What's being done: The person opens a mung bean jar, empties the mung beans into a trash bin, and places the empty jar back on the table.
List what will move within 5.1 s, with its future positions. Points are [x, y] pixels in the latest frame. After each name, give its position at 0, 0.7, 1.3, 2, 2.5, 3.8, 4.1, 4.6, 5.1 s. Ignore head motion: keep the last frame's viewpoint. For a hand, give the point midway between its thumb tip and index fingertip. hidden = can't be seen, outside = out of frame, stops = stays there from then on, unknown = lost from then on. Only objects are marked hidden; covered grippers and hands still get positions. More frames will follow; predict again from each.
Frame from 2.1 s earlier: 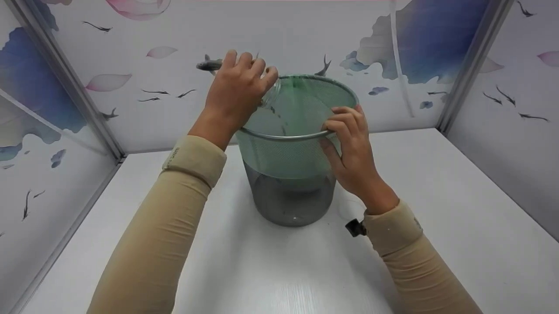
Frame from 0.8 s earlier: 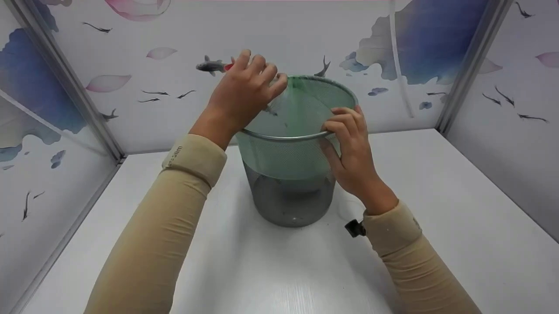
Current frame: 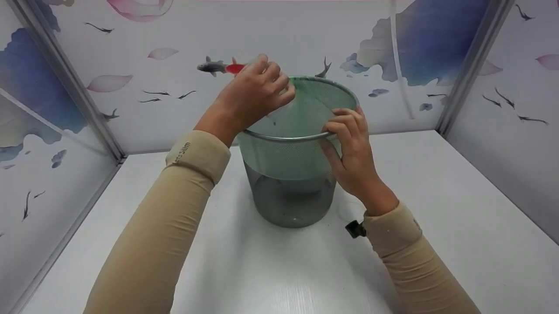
clear open plastic jar: [265, 89] [264, 90] [270, 89] [271, 91] [259, 81] [194, 137] [205, 156] [220, 187] [233, 199]
left hand: [281, 87] [282, 87] [288, 89] [285, 95] [279, 84] [205, 123] [215, 144] [233, 179] [244, 190]

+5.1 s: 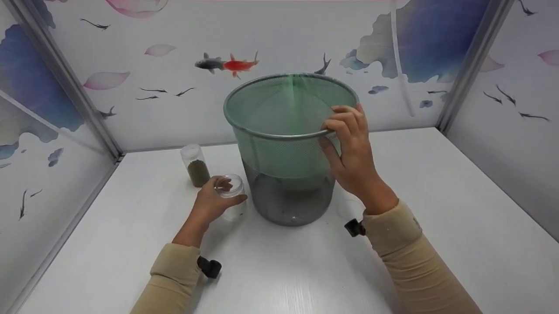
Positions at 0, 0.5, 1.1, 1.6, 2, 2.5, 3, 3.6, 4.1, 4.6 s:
lidded jar of mung beans: [196, 167] [196, 167] [196, 167] [196, 167] [196, 167] [197, 165] [196, 166] [183, 166] [182, 170] [185, 181]
translucent screw lid: [190, 151] [190, 151] [190, 151] [190, 151] [190, 151] [190, 151] [188, 152] [172, 151] [172, 154] [175, 165]
left hand: [243, 189] [248, 195] [226, 172] [191, 168] [192, 156] [204, 155] [202, 160] [189, 156] [187, 160] [192, 171]

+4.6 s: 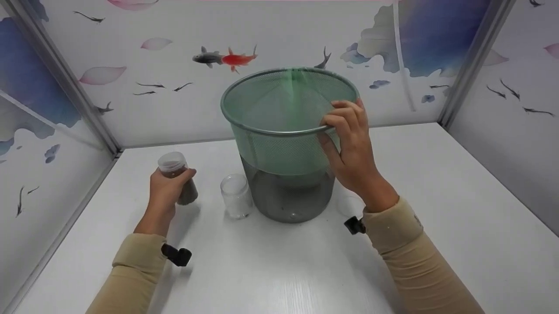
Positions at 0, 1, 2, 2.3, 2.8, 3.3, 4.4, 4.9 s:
lidded jar of mung beans: [179, 180] [203, 198] [272, 229] [273, 230] [274, 229] [274, 230] [278, 238] [277, 239]
translucent screw lid: [172, 161] [194, 179] [270, 212] [270, 214] [272, 214] [271, 214] [276, 222] [276, 223]
left hand: [190, 168] [223, 187] [289, 219] [291, 222] [291, 222] [292, 224] [297, 227] [296, 230]
right hand: [323, 129] [323, 129] [322, 130] [322, 130] [321, 127] [305, 178] [267, 221] [264, 223]

